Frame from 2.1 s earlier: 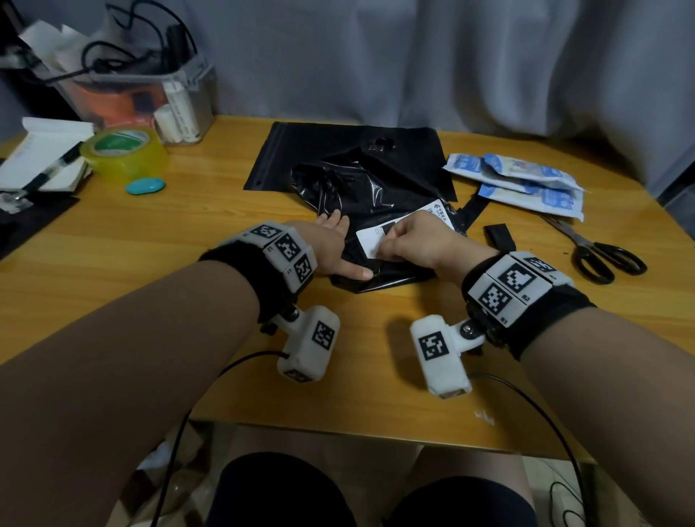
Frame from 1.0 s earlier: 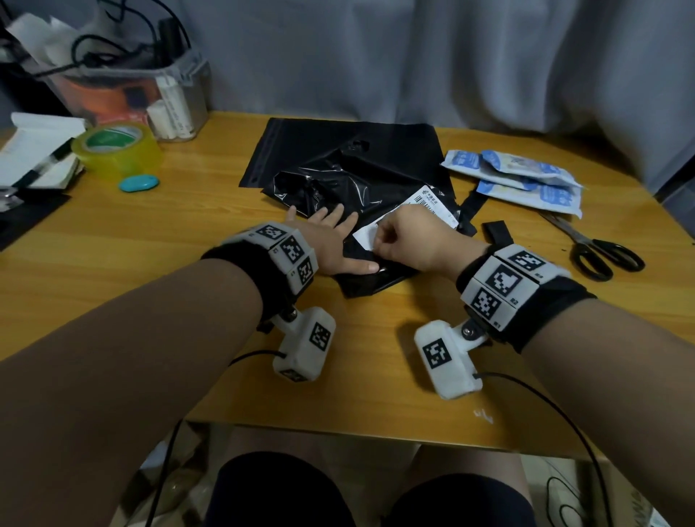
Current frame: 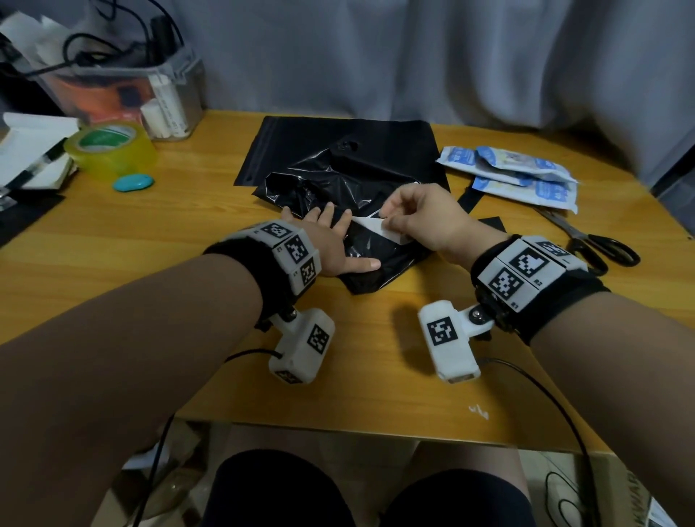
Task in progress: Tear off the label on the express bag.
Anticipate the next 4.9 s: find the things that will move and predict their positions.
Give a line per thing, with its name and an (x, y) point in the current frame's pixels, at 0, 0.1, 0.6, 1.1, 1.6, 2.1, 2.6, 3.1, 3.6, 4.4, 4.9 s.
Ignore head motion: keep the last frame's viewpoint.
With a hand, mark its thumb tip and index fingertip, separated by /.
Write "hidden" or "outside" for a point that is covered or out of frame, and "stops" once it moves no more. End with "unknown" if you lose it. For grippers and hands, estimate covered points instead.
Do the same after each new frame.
white shipping label: (386, 225) (383, 222) (408, 203) (389, 215) (400, 203) (394, 212) (388, 217) (390, 216) (392, 226) (393, 230) (401, 223)
crumpled glossy black express bag: (353, 209) (351, 210) (360, 227) (354, 228) (358, 225) (348, 216) stops
left hand: (380, 260)/(345, 207) (387, 261)/(346, 210) (378, 246)/(360, 207) (371, 251)/(362, 209) (375, 249)/(360, 210) (385, 244)/(341, 207) (370, 255)/(341, 209) (370, 255)/(341, 212) (395, 254)/(364, 218) (389, 263)/(361, 217) (388, 262)/(358, 215)
right hand: (385, 219)/(380, 216) (384, 218)/(367, 215) (373, 232)/(375, 234) (384, 210)/(388, 218) (381, 228)/(396, 224) (389, 238)/(397, 242) (382, 238)/(396, 241) (398, 219)/(410, 220) (400, 216)/(376, 206) (380, 209)/(381, 220) (395, 201)/(397, 210)

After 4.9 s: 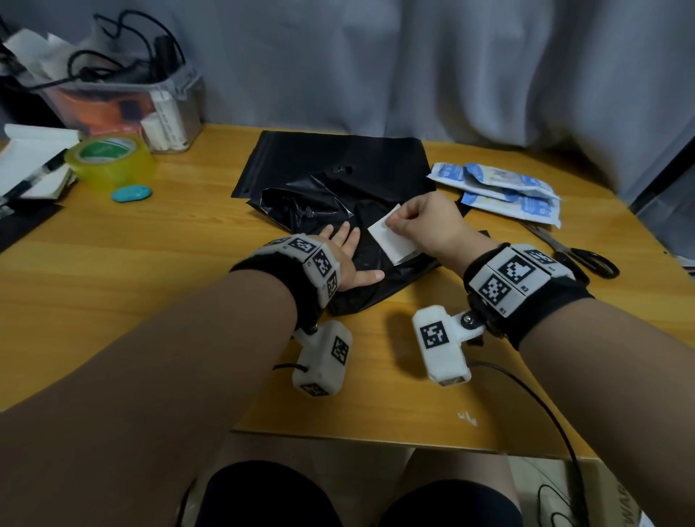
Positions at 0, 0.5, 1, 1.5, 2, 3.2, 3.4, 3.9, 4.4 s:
white shipping label: (393, 236) (403, 231) (386, 217) (378, 211) (391, 218) (404, 207) (414, 212) (419, 225) (428, 223)
crumpled glossy black express bag: (345, 230) (345, 231) (346, 229) (343, 219) (345, 218) (353, 215) stops
left hand: (381, 273)/(352, 227) (381, 273)/(352, 229) (374, 267)/(347, 220) (375, 246)/(361, 219) (372, 258)/(360, 225) (389, 243)/(377, 207) (396, 242)/(383, 216) (401, 262)/(382, 227) (400, 263)/(380, 228)
right hand: (388, 215)/(389, 223) (408, 207)/(403, 210) (385, 242)/(375, 209) (361, 224)/(368, 200) (387, 216)/(385, 177) (401, 188)/(406, 193) (424, 195)/(411, 173) (438, 201)/(430, 187) (454, 197)/(448, 182)

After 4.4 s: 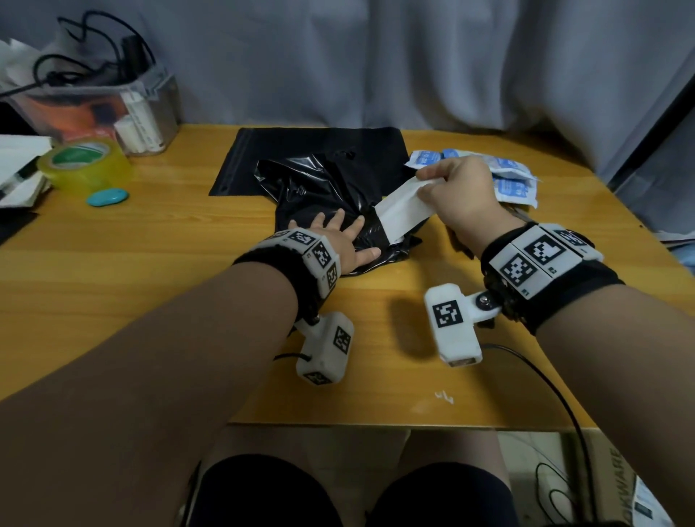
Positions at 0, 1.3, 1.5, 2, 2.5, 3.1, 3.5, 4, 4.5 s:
white shipping label: (403, 210) (408, 214) (406, 218) (407, 223) (419, 220) (422, 223) (428, 224) (482, 199) (449, 196)
crumpled glossy black express bag: (329, 210) (319, 223) (314, 226) (316, 233) (333, 223) (332, 223) (331, 224) (331, 222) (338, 240)
left hand: (378, 251)/(359, 218) (365, 266)/(344, 229) (361, 271)/(340, 234) (366, 263)/(340, 225) (383, 265)/(376, 228) (378, 272)/(374, 231) (379, 270)/(372, 232) (378, 269)/(369, 227) (388, 164)/(378, 208)
right hand: (426, 182)/(420, 167) (443, 187)/(434, 170) (444, 191)/(435, 174) (437, 203)/(434, 190) (442, 197)/(441, 181) (448, 200)/(450, 182) (458, 201)/(458, 184) (525, 185)/(526, 161) (488, 188)/(475, 160)

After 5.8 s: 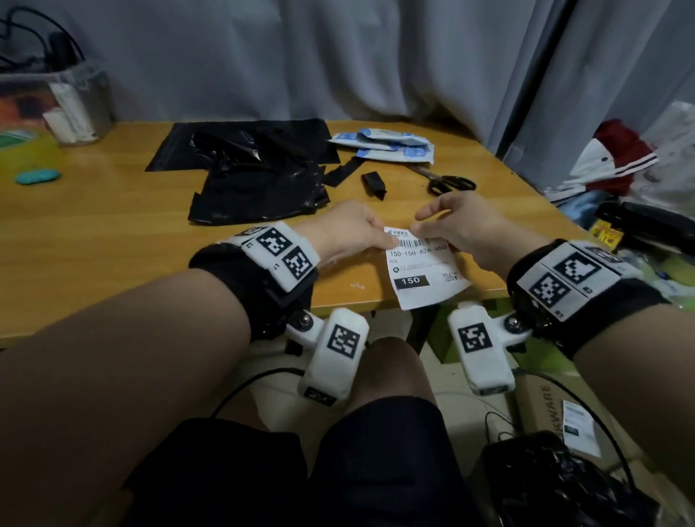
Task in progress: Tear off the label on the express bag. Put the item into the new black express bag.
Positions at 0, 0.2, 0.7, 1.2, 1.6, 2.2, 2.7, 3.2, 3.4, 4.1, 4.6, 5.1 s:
white shipping label: (421, 267) (421, 288) (420, 298) stops
crumpled glossy black express bag: (258, 177) (258, 177) (258, 177) (258, 177) (252, 177) outside (382, 80) (354, 102) (351, 111) stops
new matte black express bag: (244, 139) (244, 139) (244, 139) (244, 139) (244, 139) (244, 139) (227, 135) (226, 162) (201, 165) (210, 163) (210, 166) (211, 159)
left hand: (401, 239)/(389, 242) (404, 249)/(389, 261) (370, 246)/(349, 235) (273, 187)/(258, 178) (221, 182)/(206, 175) (258, 120)/(251, 110) (251, 165)/(228, 154) (234, 192)/(244, 171) (208, 212)/(200, 180) (232, 211)/(238, 196) (231, 198)/(234, 199) (242, 160)/(242, 151)
right hand: (409, 227)/(415, 216) (411, 247)/(417, 236) (427, 244)/(437, 231) (337, 155)/(346, 156) (275, 192)/(312, 156) (382, 61)/(379, 48) (368, 113)/(388, 117) (293, 102)/(310, 114) (302, 126)/(303, 137) (266, 198)/(264, 186) (264, 201)/(262, 193) (262, 155)/(268, 161)

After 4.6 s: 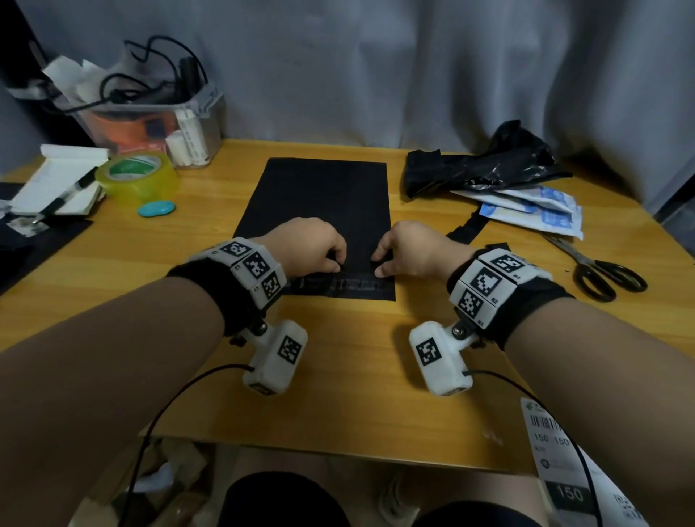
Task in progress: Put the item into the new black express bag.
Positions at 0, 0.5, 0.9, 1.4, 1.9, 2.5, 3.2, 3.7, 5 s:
new matte black express bag: (320, 223) (324, 217) (373, 178) (356, 188) (351, 176) (368, 191) (348, 186) stops
bunch of blue and white packets: (527, 208) (527, 208) (527, 208) (527, 208) (527, 208) (527, 208) (527, 208) (532, 204) (584, 139)
left hand: (339, 265)/(341, 263) (359, 229)/(360, 216) (335, 118)/(333, 117) (340, 131)/(331, 123) (321, 125)/(357, 92) (322, 157)/(352, 121) (495, 193)/(485, 176) (482, 190)/(480, 169) (495, 154)/(506, 142)
right hand: (374, 271)/(370, 257) (381, 221)/(383, 223) (428, 103)/(427, 105) (408, 142)/(409, 113) (351, 228)/(351, 193) (353, 218)/(354, 201) (521, 192)/(524, 179) (503, 229)/(508, 186) (644, 163)/(630, 152)

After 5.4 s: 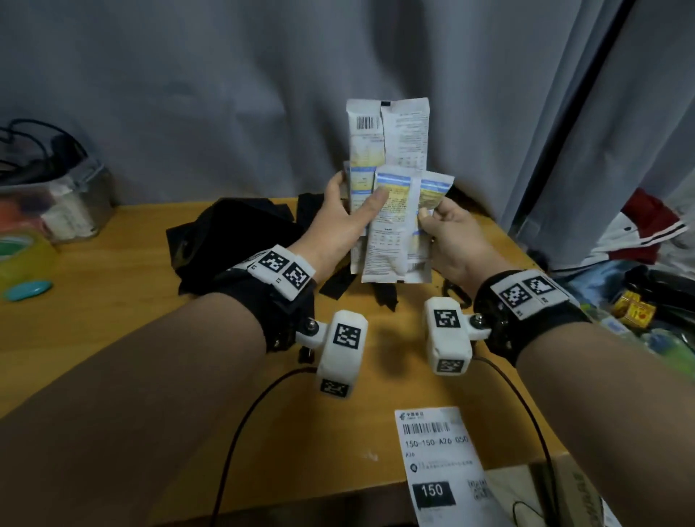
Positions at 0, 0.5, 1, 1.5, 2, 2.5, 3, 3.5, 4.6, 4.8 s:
new matte black express bag: (233, 241) (233, 241) (233, 241) (233, 241) (251, 271) (249, 264) (225, 239) (221, 242) (214, 254) (219, 232)
bunch of blue and white packets: (393, 193) (351, 278) (339, 292) (311, 239) (190, 205) (186, 253) (193, 259) (203, 275) (194, 281) (190, 242)
left hand: (385, 191)/(348, 173) (354, 272)/(310, 229) (352, 253)/(318, 237) (302, 155)/(294, 170) (228, 259)/(231, 231) (203, 255)/(209, 230) (174, 266)/(185, 219) (186, 270)/(215, 240) (158, 288)/(146, 285) (135, 239)/(132, 238)
right hand: (416, 212)/(406, 198) (368, 296)/(367, 255) (340, 304)/(343, 262) (305, 237)/(310, 204) (216, 218)/(228, 178) (219, 263)/(206, 235) (256, 247)/(233, 236) (250, 278)/(248, 271) (284, 243)/(282, 248) (278, 204)/(278, 207)

